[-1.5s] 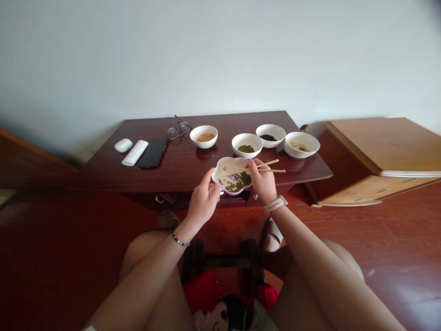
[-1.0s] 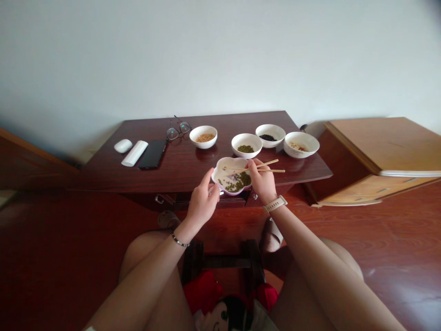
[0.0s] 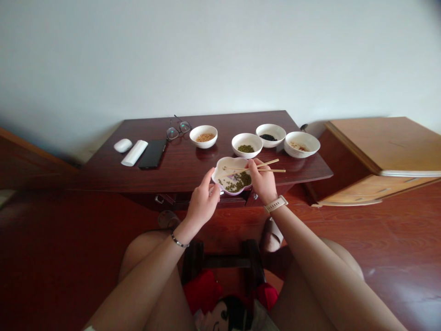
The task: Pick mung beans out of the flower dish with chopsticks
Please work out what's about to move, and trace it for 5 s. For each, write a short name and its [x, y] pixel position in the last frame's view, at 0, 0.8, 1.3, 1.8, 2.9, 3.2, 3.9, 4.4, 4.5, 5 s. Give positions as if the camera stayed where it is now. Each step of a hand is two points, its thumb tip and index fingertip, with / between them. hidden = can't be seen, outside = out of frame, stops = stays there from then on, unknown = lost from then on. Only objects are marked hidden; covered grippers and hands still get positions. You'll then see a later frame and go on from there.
left hand: [218, 185]/[217, 171] [218, 187]/[223, 177] [218, 187]/[223, 177] [219, 186]/[217, 170] [219, 186]/[216, 170] unknown

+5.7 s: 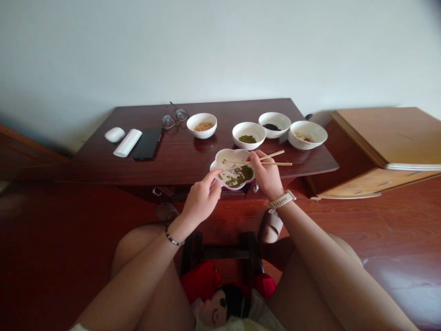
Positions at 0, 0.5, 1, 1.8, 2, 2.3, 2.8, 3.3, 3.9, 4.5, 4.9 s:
wooden chopsticks: [258, 161] [258, 162] [257, 162] [257, 163] [255, 163] [253, 165] [245, 165] [244, 167] [248, 163] [255, 158] [264, 157]
flower-shaped dish: [232, 169] [233, 169] [233, 170] [231, 171] [229, 172] [226, 172] [220, 173] [219, 174] [222, 171] stops
left hand: [219, 182]/[224, 172] [219, 182]/[224, 173] [220, 183]/[225, 174] [217, 187]/[223, 175] [216, 187]/[221, 175] [212, 189]/[218, 176] [204, 190]/[212, 177] [203, 188]/[211, 175] [207, 184]/[214, 175] stops
right hand: [251, 153]/[250, 166] [251, 153]/[249, 166] [250, 153]/[249, 167] [247, 155]/[248, 169] [245, 155]/[246, 169] [242, 156]/[243, 170] [233, 158]/[236, 171] [233, 158]/[235, 171] [237, 156]/[238, 167] [257, 142]/[254, 161] [265, 140]/[260, 158]

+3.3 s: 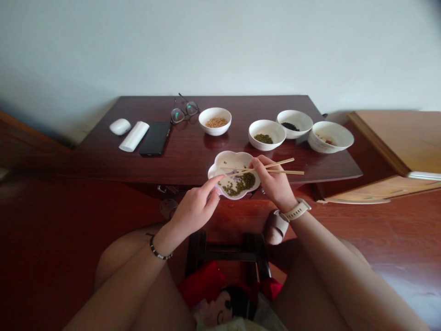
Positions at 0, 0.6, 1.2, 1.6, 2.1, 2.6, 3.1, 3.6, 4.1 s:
wooden chopsticks: [264, 169] [268, 165] [278, 161] [288, 160] [281, 163] [303, 156] [301, 157] [302, 157] [307, 155]
flower-shaped dish: [234, 175] [238, 172] [239, 171] [240, 171] [240, 170] [240, 170] [242, 170] stops
left hand: [218, 190]/[225, 176] [222, 186]/[228, 175] [223, 186]/[229, 176] [223, 185]/[230, 176] [225, 185]/[232, 176] [225, 185]/[231, 185] [227, 184]/[233, 186] stops
right hand: [253, 159]/[252, 173] [257, 156]/[256, 168] [283, 143]/[275, 163] [291, 141]/[281, 159] [284, 144]/[277, 162] [304, 136]/[297, 157] [298, 138]/[293, 159] [306, 133]/[300, 155] [302, 138]/[294, 162]

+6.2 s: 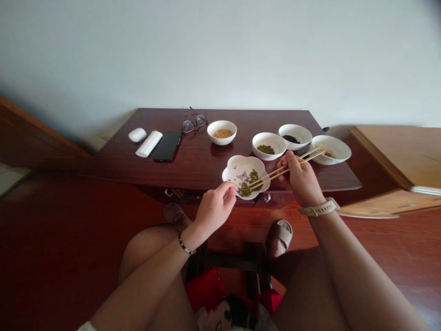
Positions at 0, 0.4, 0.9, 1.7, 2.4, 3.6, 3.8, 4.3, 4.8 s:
wooden chopsticks: [285, 168] [286, 168] [282, 169] [306, 149] [303, 150] [286, 162] [286, 161] [295, 156] [314, 147]
left hand: [233, 191]/[238, 192] [233, 190]/[238, 192] [232, 190]/[238, 191] [232, 184]/[238, 187] stops
right hand: [287, 150]/[285, 168] [286, 150]/[284, 168] [282, 150]/[280, 169] [319, 128]/[313, 147] [305, 130]/[297, 149] [287, 144]/[285, 162] [287, 144]/[284, 161] [305, 133]/[299, 152] [327, 129]/[313, 146]

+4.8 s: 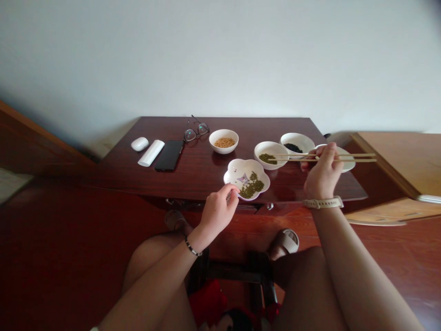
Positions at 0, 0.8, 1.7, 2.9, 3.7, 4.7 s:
wooden chopsticks: [318, 158] [286, 171] [283, 171] [282, 172] [284, 172] [323, 161]
right hand: [331, 141]/[318, 157] [289, 153]/[285, 170] [285, 154]/[282, 170] [283, 154]/[281, 171] [286, 153]/[283, 170] [340, 144]/[324, 160]

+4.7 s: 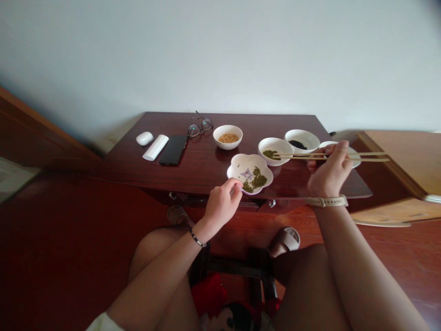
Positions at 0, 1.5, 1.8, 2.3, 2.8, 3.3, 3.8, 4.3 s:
wooden chopsticks: [328, 156] [281, 168] stops
right hand: [346, 139]/[329, 156] [281, 151]/[278, 167] [279, 152]/[277, 169] [282, 151]/[279, 167] [281, 151]/[278, 167] [284, 150]/[281, 166] [283, 150]/[281, 167] [279, 152]/[278, 168]

